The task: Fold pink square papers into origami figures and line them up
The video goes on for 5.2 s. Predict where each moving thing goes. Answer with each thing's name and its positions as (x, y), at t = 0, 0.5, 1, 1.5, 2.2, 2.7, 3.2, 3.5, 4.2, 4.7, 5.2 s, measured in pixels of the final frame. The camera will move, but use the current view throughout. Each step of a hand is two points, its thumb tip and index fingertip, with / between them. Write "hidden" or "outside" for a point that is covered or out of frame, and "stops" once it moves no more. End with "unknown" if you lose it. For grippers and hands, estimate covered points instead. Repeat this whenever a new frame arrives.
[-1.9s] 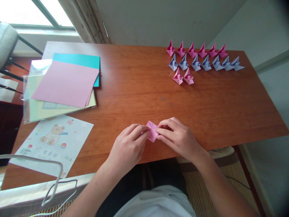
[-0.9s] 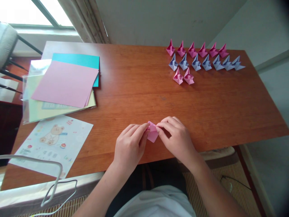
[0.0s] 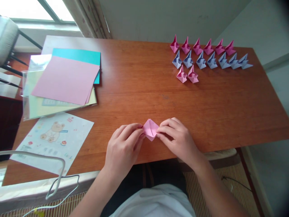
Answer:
left hand: (143, 134)/(145, 133) (141, 135)/(145, 132) (144, 134)/(147, 133) (141, 132)/(143, 132) (146, 127)/(148, 126) (146, 125)/(148, 124) (146, 125)/(148, 124) (147, 125)/(149, 125) (159, 144)/(156, 127) (162, 149)/(155, 129) (176, 155)/(159, 129)
right hand: (158, 132)/(156, 135) (158, 133)/(155, 136) (159, 132)/(157, 134) (161, 130)/(158, 132) (156, 124)/(157, 128) (154, 121)/(157, 128) (154, 121)/(157, 127) (153, 122)/(152, 123) stops

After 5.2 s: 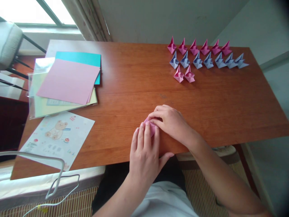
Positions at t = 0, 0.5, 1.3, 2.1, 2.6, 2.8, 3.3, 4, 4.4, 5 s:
folded pink paper: (150, 127) (151, 127) (150, 126) (150, 127) (151, 126) (150, 128) (152, 126) (149, 137) (150, 131) (149, 127)
left hand: (173, 152)/(157, 127) (160, 149)/(151, 128) (146, 145)/(144, 128) (157, 148)/(150, 128) (151, 144)/(148, 127) (148, 143)/(149, 127) (149, 136)/(151, 131) (146, 131)/(148, 133) (145, 124)/(148, 121) (140, 137)/(146, 131)
right hand: (151, 119)/(148, 122) (151, 120)/(148, 122) (151, 120)/(149, 122) (150, 120)/(148, 122) (156, 125)/(157, 125) (156, 127)/(158, 129) (157, 135)/(151, 136) (161, 141)/(152, 140) (158, 137)/(152, 137) (160, 133)/(154, 128)

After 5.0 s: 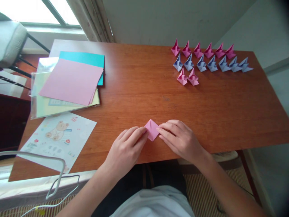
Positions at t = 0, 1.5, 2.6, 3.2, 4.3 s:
left hand: (142, 140)/(149, 134) (148, 129)/(150, 124) (145, 125)/(149, 123) (145, 126)/(150, 123) (153, 130)/(155, 124)
right hand: (163, 136)/(157, 131) (158, 127)/(158, 131) (154, 122)/(157, 127) (151, 123)/(156, 127) (157, 129)/(159, 136)

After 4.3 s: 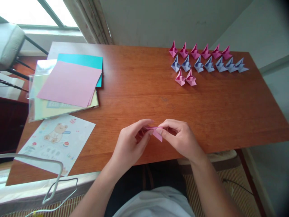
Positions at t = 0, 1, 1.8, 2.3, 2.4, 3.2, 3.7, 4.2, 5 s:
folded pink paper: (155, 132) (155, 133) (155, 134) (155, 126) (155, 126) (152, 136) (155, 127) (154, 134) (153, 128)
left hand: (152, 131)/(153, 124) (154, 127)/(152, 131) (154, 126)/(150, 133) (164, 134)/(157, 139) (165, 133)/(158, 139) (151, 127)/(147, 134) (162, 137)/(157, 146) (155, 130)/(153, 135) (157, 132)/(156, 138)
right hand: (156, 130)/(157, 137) (157, 129)/(156, 135) (157, 131)/(158, 138) (160, 125)/(159, 133) (160, 125)/(159, 133) (154, 132)/(154, 140) (160, 127)/(159, 134) (157, 130)/(156, 136) (157, 125)/(156, 126)

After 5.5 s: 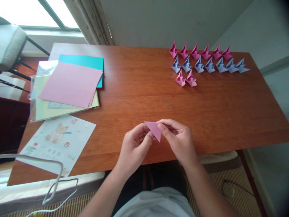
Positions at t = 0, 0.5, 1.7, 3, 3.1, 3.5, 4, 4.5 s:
left hand: (157, 132)/(160, 133) (151, 131)/(153, 131) (151, 134)/(155, 124) (157, 133)/(153, 125) (158, 134)/(155, 126) (159, 133)/(159, 134) (162, 137)/(159, 137) (160, 133)/(160, 141)
right hand: (159, 125)/(155, 124) (159, 128)/(154, 121) (161, 135)/(153, 124) (161, 131)/(157, 126) (159, 131)/(156, 127) (160, 130)/(158, 127) (158, 130)/(154, 131) (160, 128)/(156, 128)

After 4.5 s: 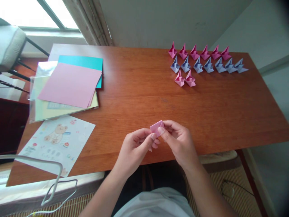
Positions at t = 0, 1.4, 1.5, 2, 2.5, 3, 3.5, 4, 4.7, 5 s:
folded pink paper: (157, 128) (156, 135) (156, 135) (155, 137) (157, 134) (155, 129) (156, 135) (154, 139) (153, 135) (152, 137)
left hand: (159, 133)/(159, 141) (154, 135)/(154, 136) (154, 135)/(154, 136) (155, 136)/(155, 137) (158, 134)/(154, 134) (153, 130)/(152, 132) (159, 137)/(158, 140) (156, 135)/(155, 140) (152, 130)/(153, 135) (151, 131)/(152, 136)
right hand: (159, 128)/(155, 128) (153, 139)/(154, 140) (154, 139)/(154, 138) (158, 136)/(155, 138) (160, 127)/(158, 132) (161, 127)/(157, 130) (158, 129)/(158, 135) (155, 133)/(157, 139) (152, 135)/(152, 139) (154, 134)/(153, 138)

